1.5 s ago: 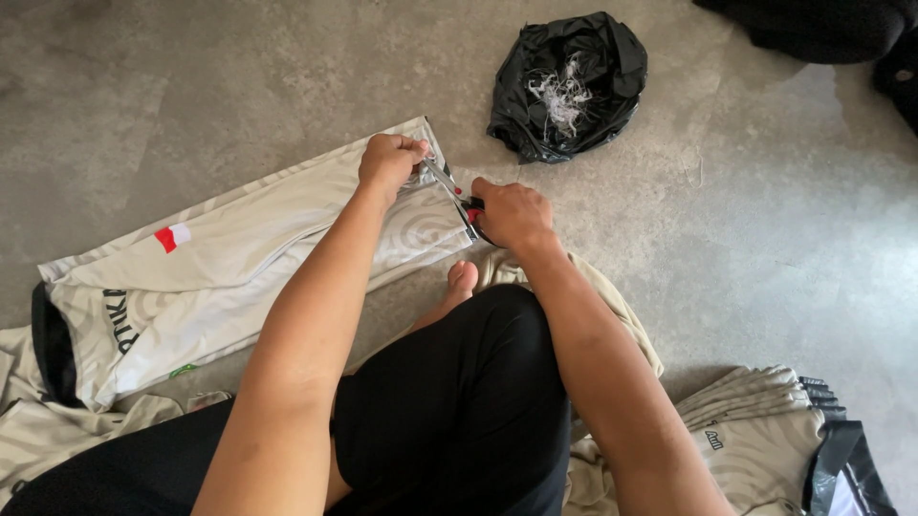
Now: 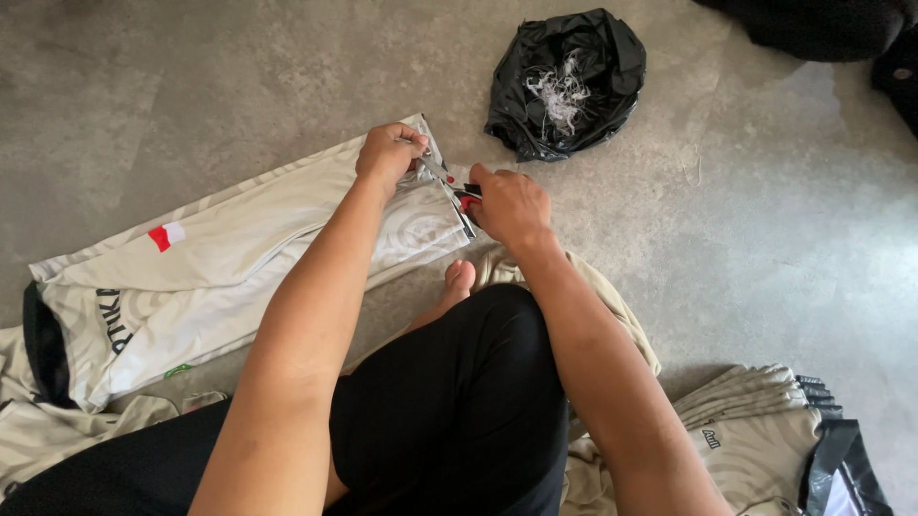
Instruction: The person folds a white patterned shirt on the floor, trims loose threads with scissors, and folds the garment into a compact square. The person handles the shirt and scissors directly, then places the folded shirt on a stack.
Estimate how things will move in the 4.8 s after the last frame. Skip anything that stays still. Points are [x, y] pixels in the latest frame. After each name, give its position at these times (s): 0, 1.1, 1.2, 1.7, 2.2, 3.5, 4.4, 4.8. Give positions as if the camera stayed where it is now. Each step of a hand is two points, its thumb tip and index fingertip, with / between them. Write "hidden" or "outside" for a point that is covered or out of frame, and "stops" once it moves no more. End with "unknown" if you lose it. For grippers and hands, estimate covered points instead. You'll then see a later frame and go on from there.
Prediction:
red and black scissors: [453, 188] [454, 189] [453, 189] [456, 188] [455, 187] [455, 185] [478, 205] [494, 212]
left hand: [426, 144]/[425, 141] [428, 139]/[427, 139] [429, 139]/[428, 139] [430, 141]/[429, 139] [427, 142]/[426, 140] [428, 142]/[427, 140] [420, 136]/[421, 134] [544, 96]/[543, 66]
right hand: [473, 209]/[476, 188] [471, 212]/[473, 193] [471, 212]/[473, 193] [473, 212]/[477, 192] [473, 211]/[479, 190] [475, 209]/[479, 189] [484, 221]/[492, 214] [490, 219]/[506, 216]

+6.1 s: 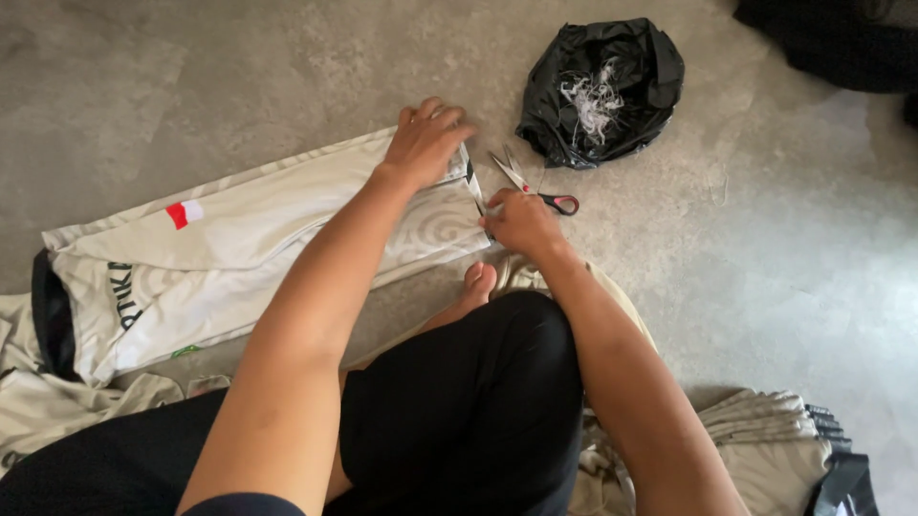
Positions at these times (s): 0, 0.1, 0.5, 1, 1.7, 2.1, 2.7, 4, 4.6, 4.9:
white patterned polo shirt with black collar: [251, 251] [252, 250] [253, 245] [259, 239] [225, 253] [214, 257] [220, 252] [268, 260] [241, 273] [246, 266]
left hand: [442, 157]/[465, 136] [442, 154]/[465, 139] [443, 150]/[453, 143] [428, 136]/[446, 135] [363, 174]/[376, 161] [370, 156]/[378, 145] [403, 179]/[424, 160] [365, 138]/[366, 150] [196, 272]/[176, 239] [221, 233]/[212, 236]
right hand: [484, 220]/[490, 210] [478, 224]/[486, 217] [481, 226]/[489, 225] [476, 214]/[489, 188] [426, 243]/[417, 225] [412, 254]/[397, 234] [436, 237]/[438, 223] [429, 218]/[417, 210] [241, 330]/[229, 324] [263, 327]/[245, 315]

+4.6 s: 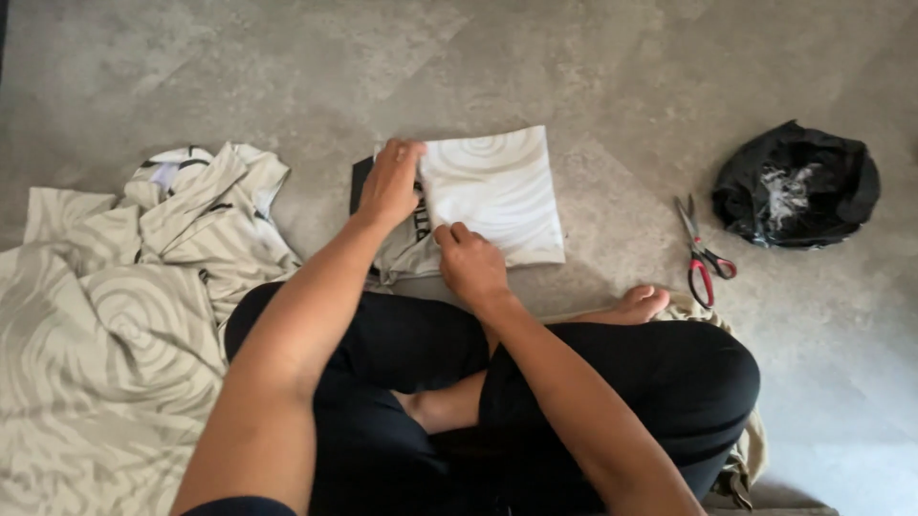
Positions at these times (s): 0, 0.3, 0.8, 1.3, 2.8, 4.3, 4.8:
white patterned polo shirt with black collar: [462, 205] [466, 201] [469, 195] [455, 191] [447, 193] [510, 171] [510, 171]
left hand: [415, 189]/[420, 156] [445, 167]/[430, 167] [423, 160]/[413, 158] [402, 151]/[399, 147] [360, 143]/[339, 138] [432, 208]/[425, 204] [427, 210]/[418, 198]
right hand: [450, 249]/[445, 241] [458, 256]/[452, 239] [444, 252]/[435, 238] [420, 250]/[409, 236] [399, 260]/[398, 251] [447, 215]/[452, 210] [439, 236]/[445, 214]

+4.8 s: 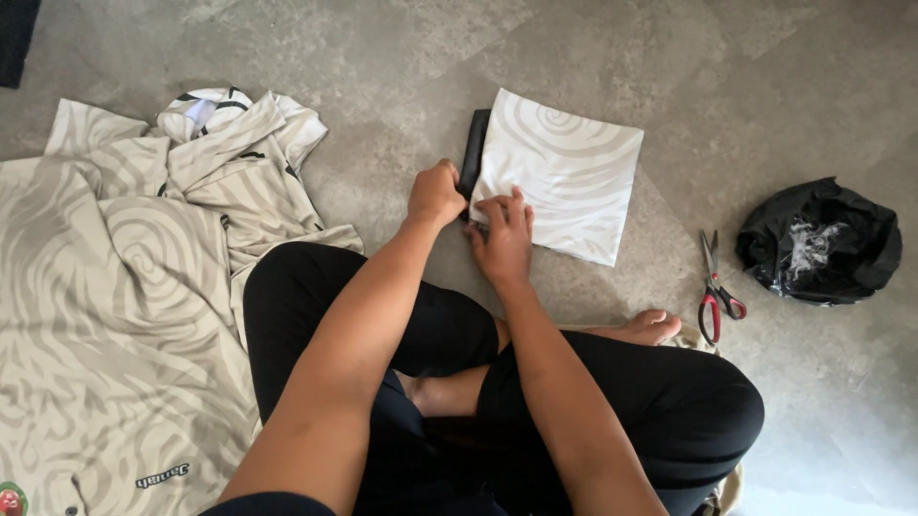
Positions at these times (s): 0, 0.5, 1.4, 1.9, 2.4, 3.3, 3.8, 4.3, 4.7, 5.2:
left hand: [460, 199]/[454, 187] [460, 205]/[461, 191] [460, 201]/[458, 182] [467, 195]/[462, 183] [462, 193]/[455, 166] [460, 193]/[457, 165] [461, 204]/[462, 186] [468, 174]/[454, 148] [507, 184]/[495, 145] [519, 186]/[502, 135]
right hand: [469, 227]/[480, 208] [488, 202]/[490, 200] [481, 208]/[481, 204] [484, 209]/[482, 205] [481, 211]/[482, 209] [483, 213]/[485, 211] [480, 215]/[483, 213] [467, 229]/[470, 222] [473, 241]/[473, 235] [472, 245]/[479, 242]

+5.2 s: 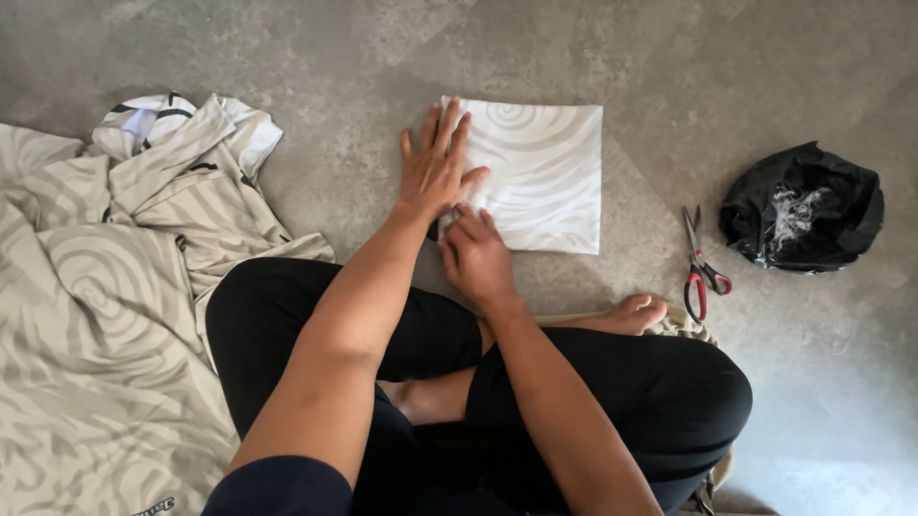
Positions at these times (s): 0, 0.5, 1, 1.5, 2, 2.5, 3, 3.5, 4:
white patterned polo shirt with black collar: [516, 178] [513, 181] [500, 174] [507, 168] [514, 177] [482, 191] [474, 229] [499, 171] [498, 164]
left hand: [486, 174]/[464, 121] [463, 149]/[462, 118] [387, 171]/[422, 149] [393, 185]/[422, 160] [430, 176]/[431, 151] [426, 142]/[416, 139] [429, 162]/[422, 171] [441, 155]/[414, 145] [445, 178]/[420, 156]
right hand: [441, 242]/[448, 238] [438, 270]/[454, 234] [482, 261]/[460, 238] [505, 242]/[487, 228] [544, 224]/[547, 201] [553, 202]/[544, 194] [540, 217]/[536, 209] [557, 202]/[592, 189] [531, 220]/[575, 195]

